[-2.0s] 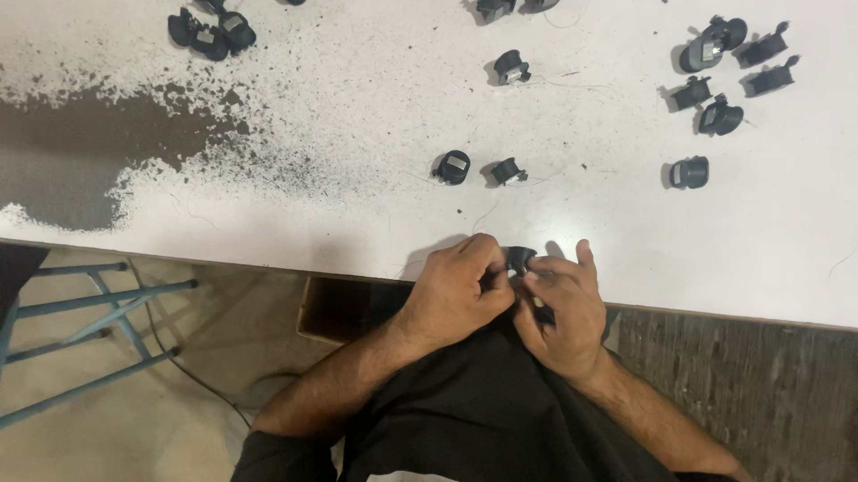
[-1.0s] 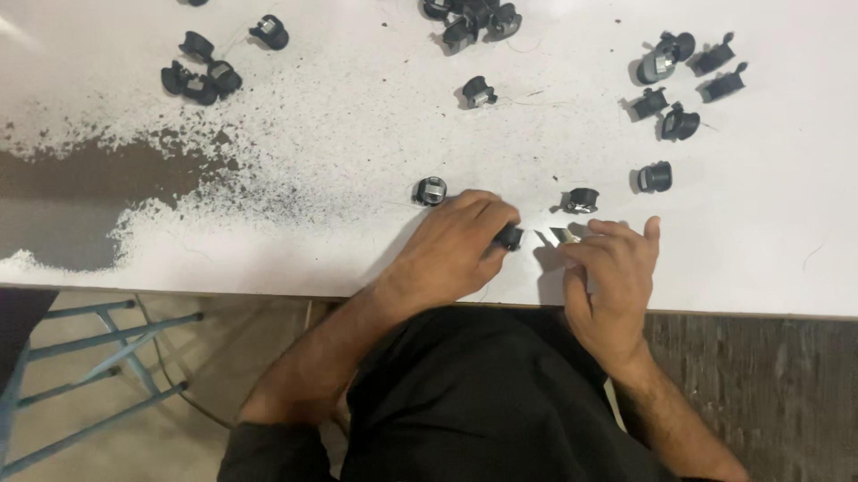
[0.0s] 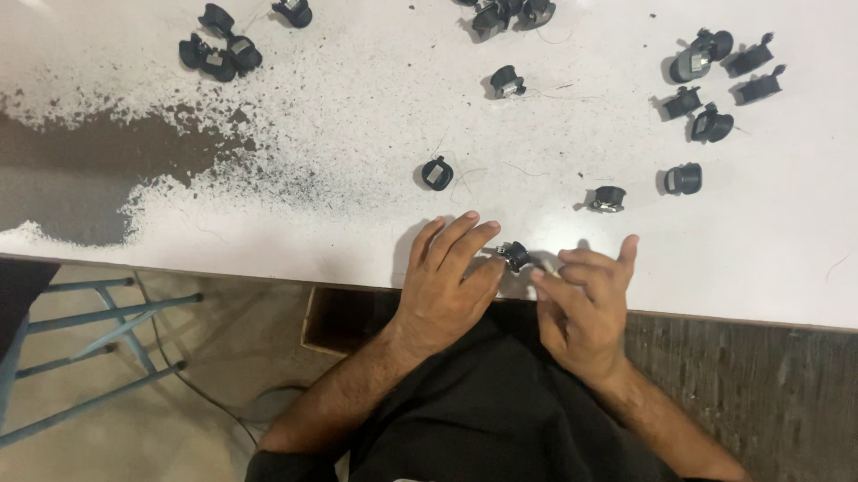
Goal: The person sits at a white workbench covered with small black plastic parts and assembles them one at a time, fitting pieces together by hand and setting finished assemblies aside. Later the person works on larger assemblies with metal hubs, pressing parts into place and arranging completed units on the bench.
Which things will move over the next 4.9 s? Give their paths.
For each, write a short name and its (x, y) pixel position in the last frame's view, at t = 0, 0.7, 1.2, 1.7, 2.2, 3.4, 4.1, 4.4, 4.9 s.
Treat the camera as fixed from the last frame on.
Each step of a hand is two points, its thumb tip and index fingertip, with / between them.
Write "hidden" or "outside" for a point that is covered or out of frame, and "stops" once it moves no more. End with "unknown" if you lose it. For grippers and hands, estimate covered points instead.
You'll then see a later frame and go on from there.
small metal thread snips: (547, 272) (530, 288) (523, 281) (545, 264) (534, 227) (530, 248) (528, 296) (543, 286) (592, 239)
black plastic coil bobbin: (513, 256) (515, 254) (511, 255) (508, 255) (496, 248) (502, 265) (514, 263) (527, 252) (622, 184)
black plastic coil bobbin: (437, 174) (437, 174) (437, 174) (437, 174) (437, 174) (437, 174) (437, 174) (437, 174) (464, 199)
left hand: (496, 274)/(495, 267) (506, 270)/(502, 264) (498, 271)/(499, 266) (487, 268)/(486, 243) (484, 254)/(484, 243) (479, 274)/(475, 267) (495, 281)/(488, 278) (507, 277)/(502, 270) (468, 213)/(455, 192)
right hand: (535, 281)/(536, 271) (521, 285)/(528, 279) (521, 282)/(527, 287) (539, 279)/(533, 270) (506, 281)/(520, 237) (507, 286)/(520, 260) (518, 293)/(523, 284) (531, 283)/(532, 273) (595, 258)/(585, 246)

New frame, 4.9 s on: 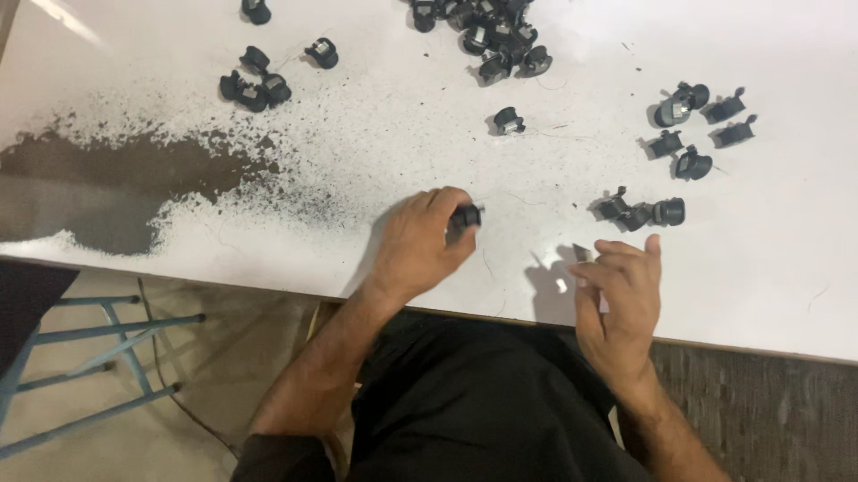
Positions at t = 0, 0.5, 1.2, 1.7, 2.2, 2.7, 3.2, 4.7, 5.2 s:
small metal thread snips: (583, 260) (514, 252) (539, 270) (525, 314) (522, 318) (510, 310) (513, 314) (520, 277) (522, 276)
black plastic coil bobbin: (465, 216) (493, 277) (502, 277) (504, 281) (505, 283) (501, 283) (500, 285) (499, 293) (502, 295)
left hand: (470, 234)/(458, 215) (474, 283)/(500, 269) (486, 296)/(486, 289) (490, 303)/(490, 293) (495, 298)/(492, 294) (488, 297)/(489, 290) (483, 300)/(486, 289) (480, 310)/(480, 297) (482, 300)/(478, 291)
right hand: (586, 277)/(576, 265) (499, 297)/(505, 262) (513, 305)/(531, 288) (517, 311)/(522, 304) (512, 316)/(517, 308) (509, 315)/(515, 316) (509, 315)/(508, 308) (501, 313)/(513, 289) (504, 312)/(516, 284)

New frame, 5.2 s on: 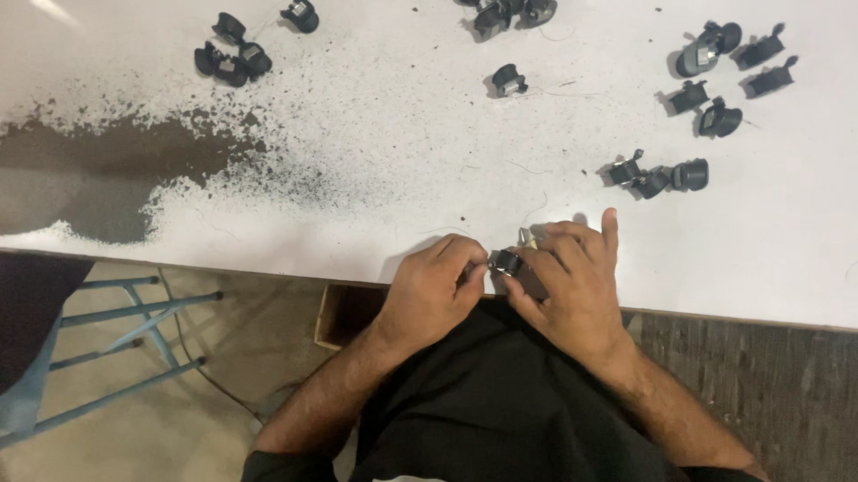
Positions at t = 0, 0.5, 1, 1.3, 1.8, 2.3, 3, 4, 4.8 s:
small metal thread snips: (527, 241) (529, 290) (582, 239) (568, 239) (526, 226) (532, 222) (536, 246) (531, 294) (521, 293)
black plastic coil bobbin: (505, 262) (514, 260) (580, 213) (632, 204) stops
black plastic coil bobbin: (508, 80) (508, 80) (508, 80) (515, 82) (477, 254) (490, 256) (516, 263) (511, 259) (508, 262)
left hand: (483, 269)/(478, 259) (498, 273)/(487, 268) (487, 205)/(486, 180) (503, 93)/(511, 63) (483, 275)/(482, 234) (484, 279)/(487, 227) (503, 276)/(508, 257) (499, 277)/(494, 274) (494, 276)/(494, 269)
right hand: (508, 281)/(520, 251) (519, 290)/(527, 281) (579, 240)/(584, 236) (577, 269)/(564, 256) (503, 288)/(515, 240) (499, 283)/(512, 240) (512, 283)/(533, 256) (520, 293)/(525, 281) (517, 292)/(520, 292)

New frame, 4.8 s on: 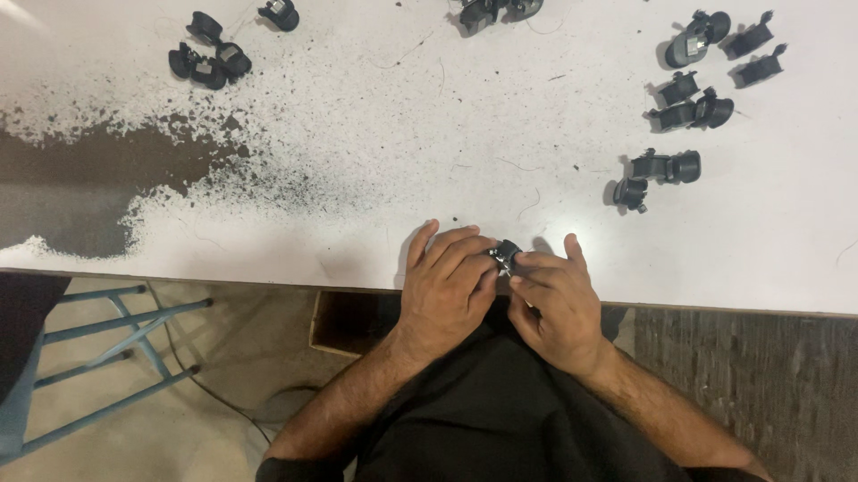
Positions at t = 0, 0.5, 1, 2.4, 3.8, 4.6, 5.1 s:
small metal thread snips: (520, 287) (540, 263) (525, 233) (527, 295) (523, 125) (521, 263) (545, 268)
black plastic coil bobbin: (206, 72) (206, 72) (206, 72) (206, 72) (206, 72) (206, 72) (479, 228)
black plastic coil bobbin: (233, 60) (233, 60) (233, 60) (233, 60) (233, 60) (462, 154) (505, 174)
black plastic coil bobbin: (279, 13) (279, 13) (279, 13) (279, 13) (279, 13) (475, 125) (512, 144)
black plastic coil bobbin: outside outside outside outside outside (458, 103) (499, 119)
left hand: (492, 271)/(491, 264) (482, 275)/(475, 260) (484, 267)/(480, 260) (492, 278)/(485, 274) (193, 14)/outside (457, 103)/(440, 64) (502, 243)/(480, 216)
right hand: (515, 286)/(519, 286) (534, 280)/(525, 270) (505, 277)/(514, 245) (517, 291)/(525, 283) (519, 128)/(524, 125) (522, 273)/(532, 264) (551, 298)/(540, 279)

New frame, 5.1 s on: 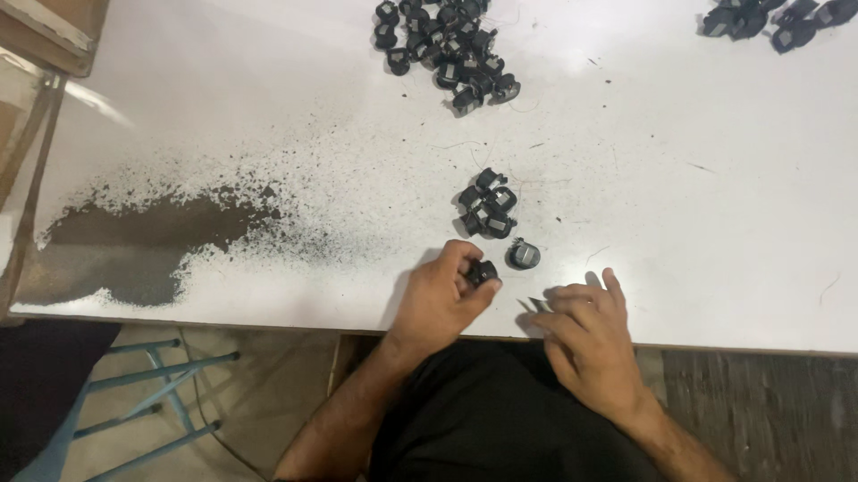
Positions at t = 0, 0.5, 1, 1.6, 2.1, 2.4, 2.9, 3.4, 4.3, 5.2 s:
small metal thread snips: (540, 309) (533, 287) (538, 283) (532, 336) (529, 339) (531, 341) (529, 341) (523, 339) (526, 338) (535, 290)
black plastic coil bobbin: (481, 274) (505, 306) (515, 303) stops
left hand: (497, 285)/(477, 262) (517, 304)/(492, 301) (502, 314)/(502, 302) (502, 321)/(501, 308) (498, 319)/(499, 308) (500, 318)/(498, 313) (504, 316)/(498, 309) (500, 320)/(499, 312) (495, 320)/(493, 308) (495, 326)/(499, 313)
right hand: (549, 338)/(535, 319) (518, 327)/(522, 294) (512, 322)/(525, 292) (524, 334)/(532, 325) (521, 334)/(527, 327) (522, 335)/(529, 330) (519, 335)/(528, 332) (520, 340)/(528, 343) (521, 342)/(526, 337) (517, 330)/(527, 305)

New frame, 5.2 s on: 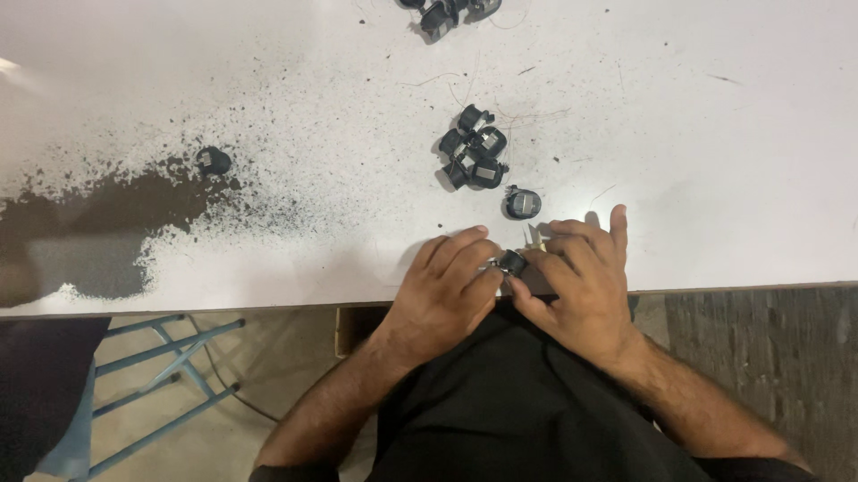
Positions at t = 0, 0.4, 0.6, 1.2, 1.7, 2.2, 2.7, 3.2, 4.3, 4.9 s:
small metal thread snips: (535, 240) (539, 235) (542, 276) (547, 288) (585, 236) (550, 236) (541, 289) (541, 292) (537, 276) (539, 233)
black plastic coil bobbin: (511, 262) (512, 261) (518, 264) (536, 257) (661, 138) stops
black plastic coil bobbin: (523, 204) (523, 204) (523, 204) (523, 204) (522, 237) (530, 255) (522, 253) (525, 253) (518, 253) (518, 253)
left hand: (493, 285)/(496, 273) (491, 273)/(481, 270) (503, 274)/(487, 270) (521, 271)/(510, 264) (526, 261)/(512, 230) (515, 281)/(522, 255) (505, 268)/(503, 257) (520, 274)/(515, 268) (501, 271)/(497, 256) (496, 274)/(496, 262)
right hand: (517, 285)/(527, 257) (521, 283)/(532, 254) (533, 290)/(534, 281) (541, 287)/(546, 279) (573, 266)/(570, 245) (530, 278)/(541, 246) (537, 291)/(548, 280) (531, 286)/(538, 281) (538, 291)/(533, 286) (519, 275)/(529, 242)

